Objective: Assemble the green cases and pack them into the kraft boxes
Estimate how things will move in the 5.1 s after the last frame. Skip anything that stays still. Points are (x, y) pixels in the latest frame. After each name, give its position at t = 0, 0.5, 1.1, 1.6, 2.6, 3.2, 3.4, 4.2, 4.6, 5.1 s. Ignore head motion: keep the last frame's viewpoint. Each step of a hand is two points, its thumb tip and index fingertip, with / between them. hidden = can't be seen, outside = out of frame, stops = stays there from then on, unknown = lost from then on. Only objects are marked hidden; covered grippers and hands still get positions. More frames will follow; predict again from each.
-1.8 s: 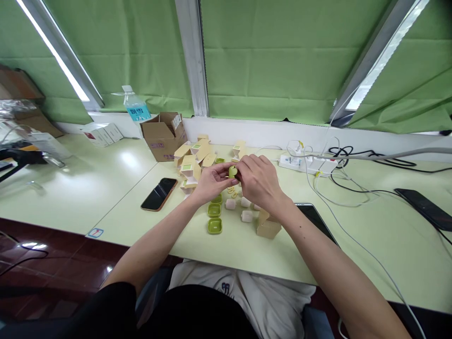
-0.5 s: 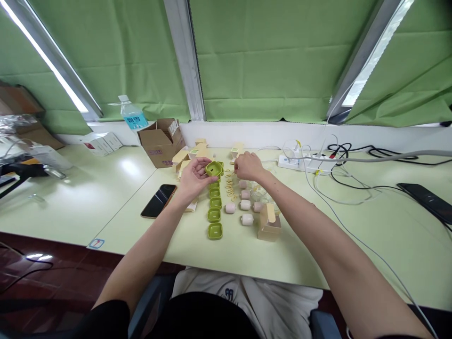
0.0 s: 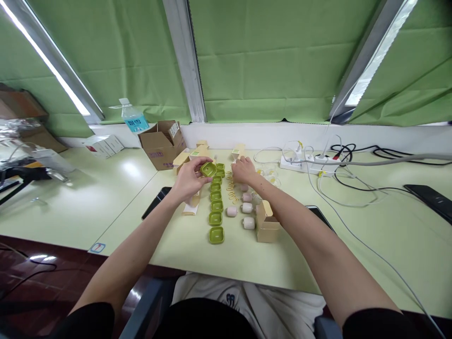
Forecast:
green case lid: (208, 169) (224, 154) hidden hidden (225, 162) stops
small kraft box with green label: (267, 224) (267, 224) (267, 224) (267, 224) (249, 178) (251, 180) (251, 180) (254, 177) (261, 174) (261, 176)
left hand: (215, 179)/(213, 163) (225, 163)/(225, 153) (228, 166)/(226, 161) (251, 172)/(256, 163) (241, 186)/(239, 173) (245, 193)/(241, 177) (245, 196)/(240, 178) (249, 198)/(239, 176) (247, 195)/(243, 179) (251, 199)/(244, 180)
right hand: (234, 176)/(235, 171) (259, 164)/(256, 169) (282, 185)/(273, 185) (273, 243)/(273, 207) (253, 184)/(250, 170) (253, 187)/(254, 172) (251, 189)/(255, 174) (245, 194)/(262, 164) (256, 182)/(266, 163) (265, 175)/(261, 167)

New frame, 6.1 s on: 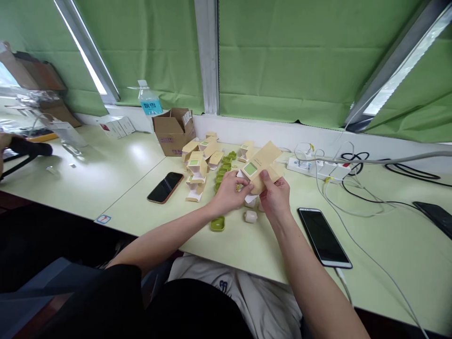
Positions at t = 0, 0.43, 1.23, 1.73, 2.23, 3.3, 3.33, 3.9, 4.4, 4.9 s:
small kraft box with green label: (261, 167) (261, 172) (242, 139) (234, 137) (237, 143) (234, 146) stops
small kraft box with green label: (211, 137) (211, 137) (211, 137) (211, 137) (211, 137) hidden hidden hidden (231, 114) (261, 168)
left hand: (253, 186)/(251, 191) (246, 176)/(241, 180) (241, 133)/(239, 136) (235, 140)/(232, 140) (241, 145)/(239, 146) unknown
right hand: (261, 170)/(264, 167) (260, 174)/(266, 171) (264, 172)/(265, 171) (261, 174)/(258, 173) (259, 174)/(257, 173) (249, 185)/(244, 179) (248, 185)/(243, 179) (247, 187)/(241, 180) (258, 179)/(255, 173) (248, 180)/(266, 161)

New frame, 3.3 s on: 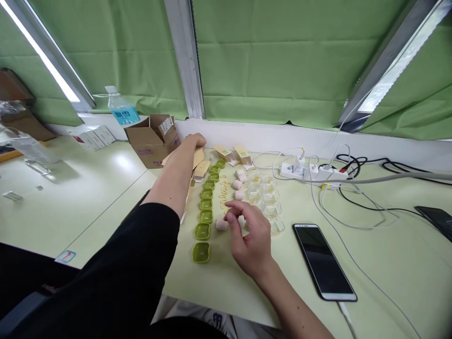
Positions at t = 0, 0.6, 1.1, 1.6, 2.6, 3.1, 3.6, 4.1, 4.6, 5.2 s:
small kraft box with green label: hidden hidden (211, 123) (235, 215) (230, 210) (227, 213) (236, 209) (226, 211) (261, 200) (264, 198)
green case lid: hidden hidden hidden hidden hidden hidden hidden hidden (210, 191) (229, 264)
clear plastic case base: hidden hidden hidden hidden hidden hidden hidden hidden (219, 197) (227, 277)
right hand: (231, 214)/(224, 207) (229, 217)/(222, 209) (243, 203)/(240, 196) (229, 210)/(250, 183) (238, 208)/(234, 185) (238, 211)/(232, 190) (237, 209)/(240, 188) (238, 210)/(233, 188) (262, 202)/(265, 179) (263, 196)/(267, 181)

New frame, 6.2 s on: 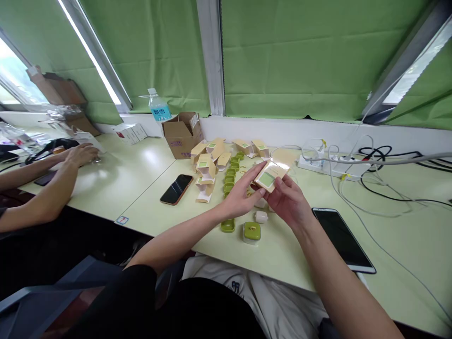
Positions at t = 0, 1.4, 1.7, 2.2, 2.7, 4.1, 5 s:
small kraft box with green label: (274, 171) (265, 170) (264, 169) (277, 167) (280, 167) (273, 174) (257, 151)
left hand: (269, 191)/(271, 162) (258, 195)/(258, 167) (260, 197)/(256, 167) (269, 190)/(259, 170) (259, 190)/(262, 182) (261, 177)/(256, 185) unknown
right hand: (274, 176)/(272, 168) (261, 185)/(273, 169) (264, 181)/(276, 167) (282, 170)/(275, 168) (284, 166)/(273, 168) (272, 175)/(274, 172) (283, 171)/(282, 172)

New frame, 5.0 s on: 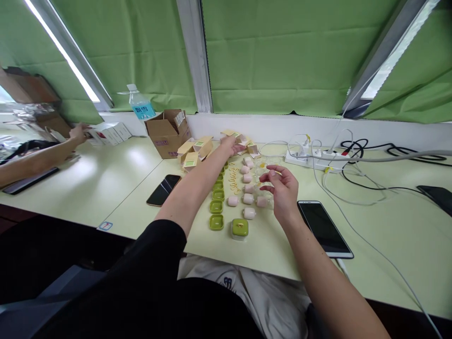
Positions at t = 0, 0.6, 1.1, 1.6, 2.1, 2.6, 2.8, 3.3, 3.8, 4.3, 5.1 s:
small kraft box with green label: (241, 147) (233, 135) stops
green case lid: (240, 226) (240, 227) (239, 211) (239, 178) (232, 176) (230, 174) (232, 174) (236, 180) (232, 176) (234, 177) (234, 169)
clear plastic case base: (239, 235) (239, 236) (243, 207) (247, 179) (253, 177) (274, 208) (275, 220) hidden hidden hidden hidden
pale pink cylindrical insert: hidden hidden hidden hidden (238, 176) (237, 175) (238, 176) (243, 181) (241, 180) (240, 178) (250, 170)
right hand: (267, 167)/(267, 168) (263, 168)/(261, 174) (263, 169)/(262, 171) (243, 186)/(244, 168) (248, 184)/(249, 166) (275, 216)/(273, 198) (275, 224)/(282, 213) (260, 200)/(249, 190) (238, 179)/(231, 171) (239, 181)/(235, 169) (247, 178)/(247, 166)

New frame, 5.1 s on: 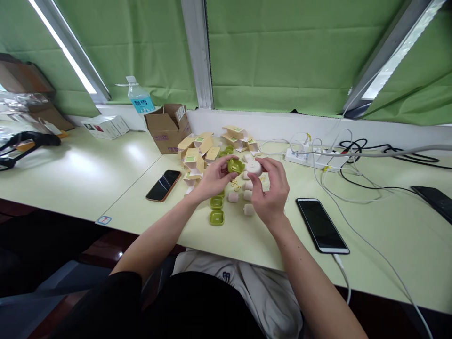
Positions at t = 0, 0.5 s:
pale pink cylindrical insert: (253, 167) (232, 210)
left hand: (240, 176)/(239, 160) (235, 168)/(231, 153)
right hand: (250, 174)/(249, 162) (231, 212)/(234, 207)

